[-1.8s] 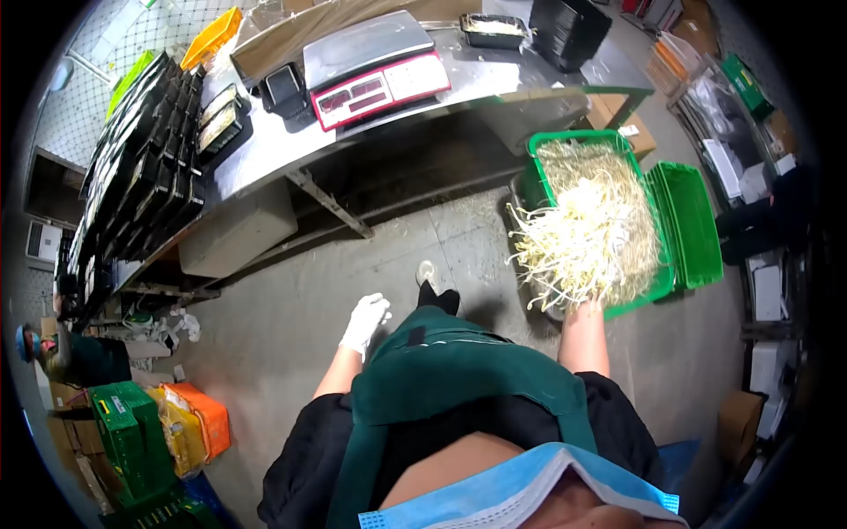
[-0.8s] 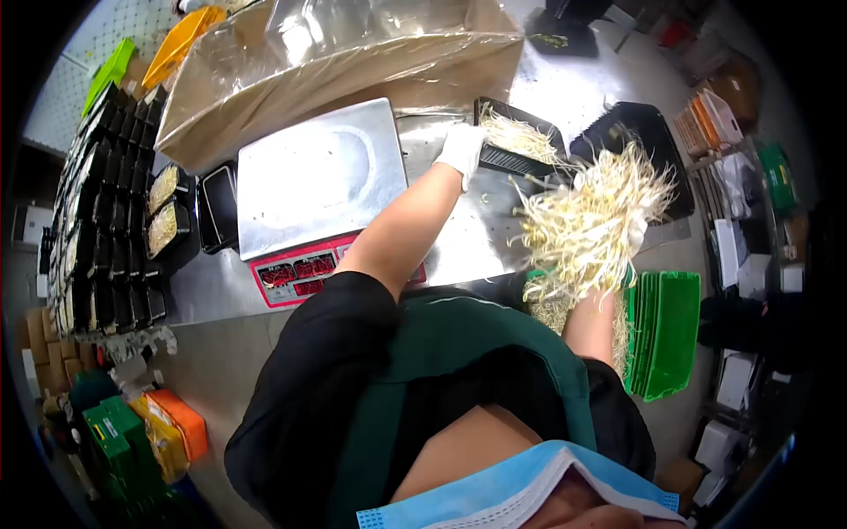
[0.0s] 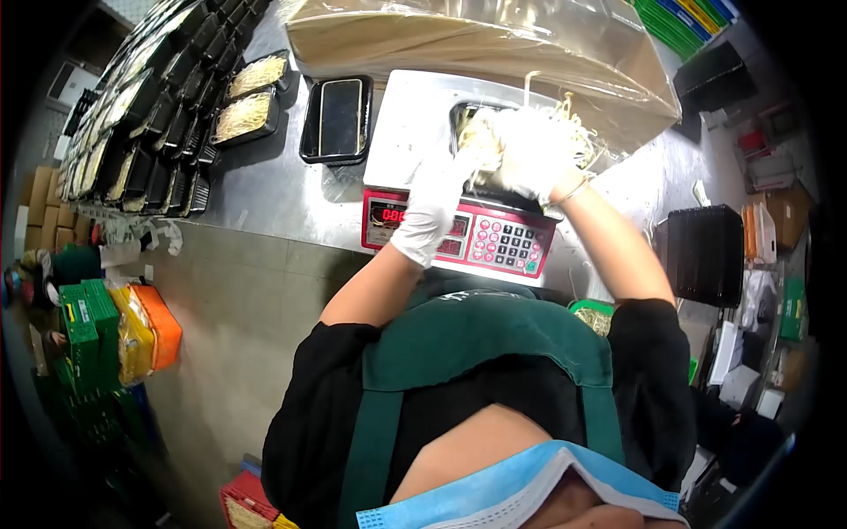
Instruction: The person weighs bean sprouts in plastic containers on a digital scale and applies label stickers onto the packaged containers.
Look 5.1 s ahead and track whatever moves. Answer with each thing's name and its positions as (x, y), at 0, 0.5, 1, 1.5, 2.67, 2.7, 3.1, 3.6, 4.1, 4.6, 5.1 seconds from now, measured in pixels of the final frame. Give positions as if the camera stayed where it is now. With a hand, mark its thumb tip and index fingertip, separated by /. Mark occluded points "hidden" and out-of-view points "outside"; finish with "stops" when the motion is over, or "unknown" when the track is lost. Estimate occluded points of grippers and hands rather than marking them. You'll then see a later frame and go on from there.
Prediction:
black plastic tray with bean sprouts: (500, 156) (517, 156) (528, 150) (529, 156) (520, 160) (521, 159) (551, 157) (545, 157) (516, 152) (527, 155) (520, 153)
large bunch of bean sprouts: (532, 143) (534, 151) (543, 152) (551, 157) (537, 165) (538, 164) (562, 159) (547, 154) (518, 156) (541, 163) (520, 153)
small tuft of bean sprouts: hidden hidden hidden (619, 183) (593, 169) (596, 170) (767, 218) (727, 234) stops
left hand: (473, 155)/(469, 134) (546, 172)/(547, 134) (559, 175)/(560, 145) (546, 184)/(550, 139) (529, 197)/(536, 146) (531, 198)/(537, 147) (549, 191)/(550, 149) (504, 158)/(469, 81) (532, 176)/(537, 144) (539, 170)/(545, 144) (457, 123)/(447, 105)
right hand: (489, 165)/(493, 132) (549, 182)/(525, 119) (573, 171)/(559, 117) (629, 203)/(620, 176) (575, 167)/(579, 144) (579, 167)/(583, 145) (755, 232)/(757, 225) (727, 217)/(726, 206) (529, 160)/(530, 136) (593, 177)/(585, 160) (739, 260)/(743, 255)

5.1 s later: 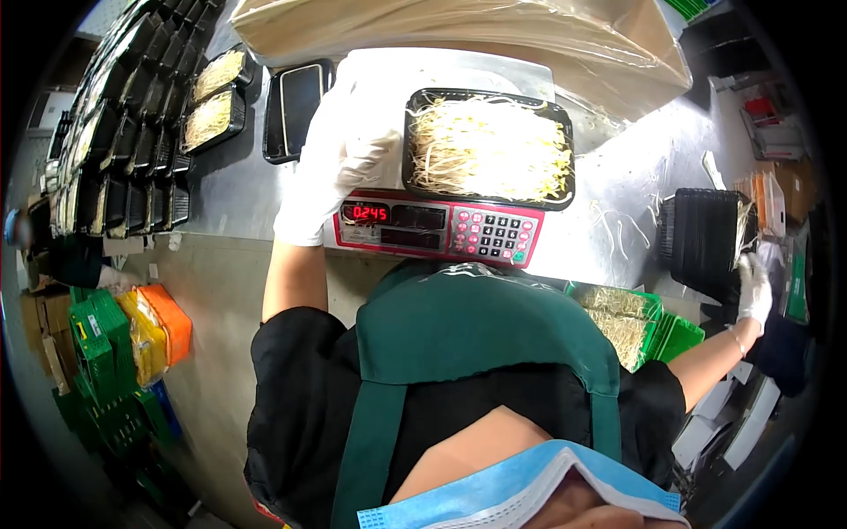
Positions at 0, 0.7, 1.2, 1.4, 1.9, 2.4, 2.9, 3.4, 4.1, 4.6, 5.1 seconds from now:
black plastic tray with bean sprouts: (488, 149) (494, 145) (482, 136) (480, 139) (475, 150) (475, 150) (477, 156) (449, 124) (446, 124) (466, 123) (466, 123)
large bunch of bean sprouts: (488, 149) (513, 149) (501, 136) (499, 141) (475, 149) (475, 149) (477, 155) (449, 124) (452, 125) (466, 123) (466, 123)
clear plastic lid: hidden hidden hidden outside outside (473, 125) (480, 148) (454, 121) (449, 119) (467, 120) (467, 120)
left hand: (404, 123)/(395, 98) (517, 176)/(511, 115) (506, 174)/(480, 83) (509, 174)/(484, 82) (249, 159)/(254, 120) (393, 111)/(404, 89) (401, 98)/(415, 90) (405, 68)/(382, 31) (429, 84)/(416, 44) (461, 202)/(477, 232) (505, 212)/(517, 244)
right hand: (751, 255)/(755, 249) (516, 48)/(519, 51) outside outside outside (556, 110)/(561, 76) (541, 107)/(531, 106) (491, 90)/(509, 56) (494, 94)/(509, 51) (627, 239)/(656, 219) (636, 163)/(663, 156)

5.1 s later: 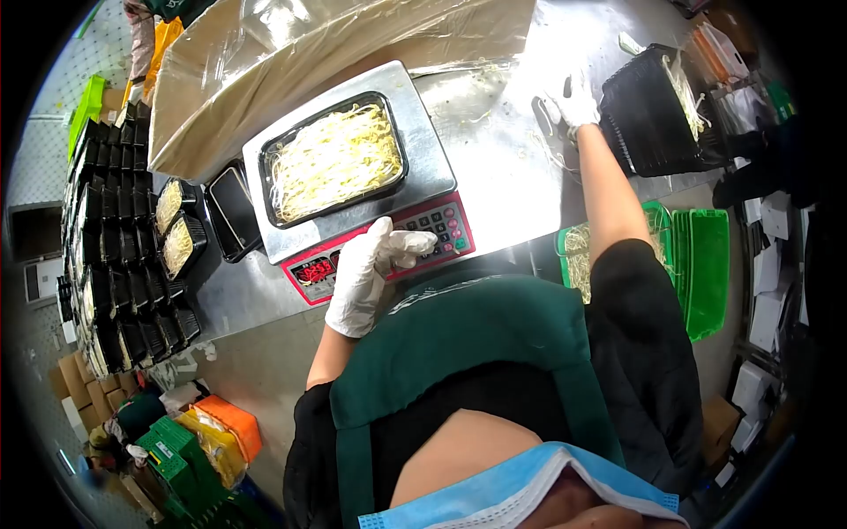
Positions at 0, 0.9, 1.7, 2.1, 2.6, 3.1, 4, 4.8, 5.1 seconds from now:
black plastic tray with bean sprouts: (333, 160) (333, 160) (326, 161) (183, 269) (189, 279) stops
large bunch of bean sprouts: (333, 160) (333, 160) (325, 162) (181, 269) (187, 278) stops
small tuft of bean sprouts: (684, 93) (684, 93) (684, 93) (684, 93) (680, 87) (670, 14) outside stops
clear plastic lid: (333, 157) (333, 157) (324, 159) (180, 268) (187, 278) stops
black plastic tray: (678, 108) (678, 108) (678, 108) (678, 108) (685, 98) (680, 36) outside stops
left hand: (384, 221)/(419, 241) (368, 211)/(388, 214) (324, 197)/(342, 187) (189, 291)/(192, 282) (184, 294)/(192, 296) (208, 293)/(207, 292) (234, 333)/(227, 326) (271, 217)/(263, 198) (319, 188)/(309, 172)
right hand: (542, 88)/(567, 65) (627, 243)/(636, 243) (488, 114)/(494, 98) (596, 229)/(595, 219) (677, 122)/(697, 120) (681, 72)/(694, 61) outside (623, 217)/(636, 199) (678, 169)/(693, 161)

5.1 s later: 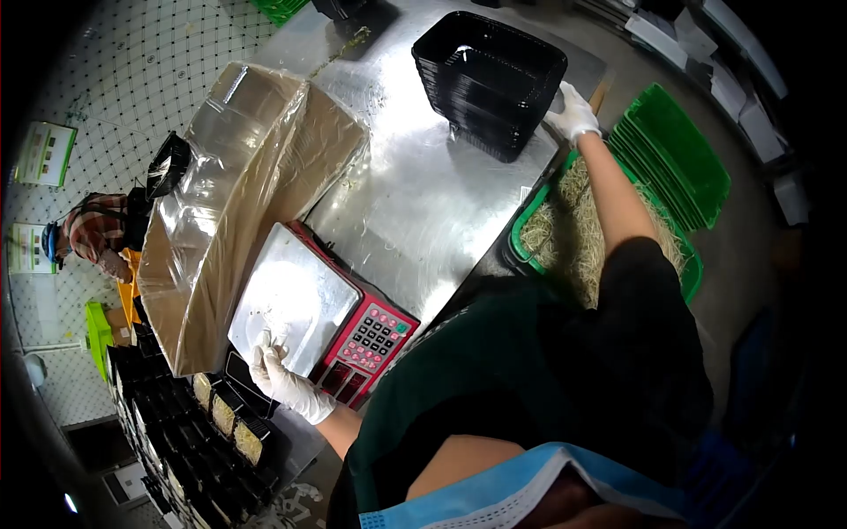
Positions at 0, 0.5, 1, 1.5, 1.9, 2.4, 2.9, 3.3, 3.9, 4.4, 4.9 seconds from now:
white rubber glove: hidden hidden hidden hidden hidden (347, 379) (338, 395) (363, 367) (293, 448) (286, 421) (291, 421)
left hand: (265, 353)/(256, 345) (297, 334)/(290, 326) (376, 385)/(384, 372) (334, 447)/(342, 432) (319, 436)/(320, 417) (308, 429)/(307, 402) (294, 438)/(299, 420) (330, 412)/(328, 406) (279, 461)/(267, 451) (291, 435)/(269, 449) (315, 453)/(295, 464)
right hand: (549, 107)/(558, 84) (598, 198)/(608, 185) (321, 385)/(311, 383) (310, 446)/(316, 443) (307, 452)/(309, 449) (324, 404)/(328, 407) (307, 439)/(305, 437) (344, 402)/(345, 394) (364, 376)/(355, 369) (348, 418)/(348, 417) outside

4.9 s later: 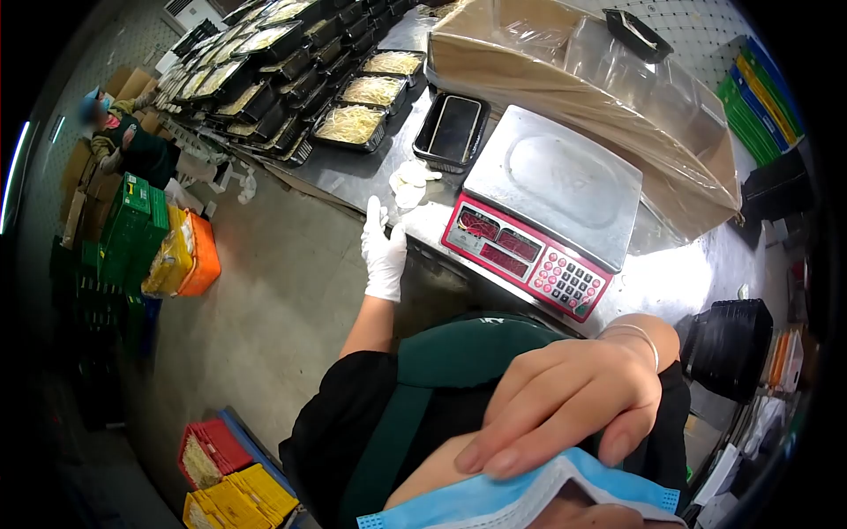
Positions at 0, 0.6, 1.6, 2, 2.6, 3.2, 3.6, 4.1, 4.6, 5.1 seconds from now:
left hand: (401, 225)/(375, 199) (414, 240)/(388, 212) (436, 238)/(409, 210) (441, 230)/(417, 202) (432, 229)/(411, 207) (379, 260)/(390, 246) (265, 330)/(279, 305) (204, 406)/(214, 376) (160, 328)/(162, 319) (157, 295)/(160, 288)
right hand: (595, 467)/(492, 455) (662, 446)/(570, 488) (708, 418)/(657, 473) unknown

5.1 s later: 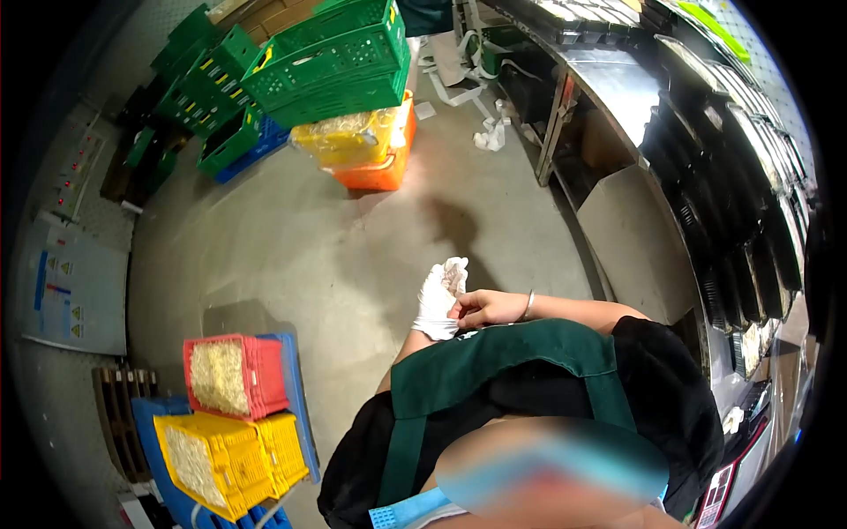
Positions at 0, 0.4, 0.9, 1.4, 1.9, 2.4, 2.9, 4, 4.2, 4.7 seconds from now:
left hand: (443, 267)/(459, 263) (445, 182)/(459, 177) (501, 77)/(505, 75) (473, 24)/(479, 27) outside outside outside outside outside outside
right hand: (461, 328)/(454, 325) (473, 216)/(469, 221) (543, 106)/(536, 116) (553, 55)/(553, 62) (551, 58)/(556, 65) (553, 52)/(557, 58) outside (560, 6)/(568, 7) (542, 3)/outside outside

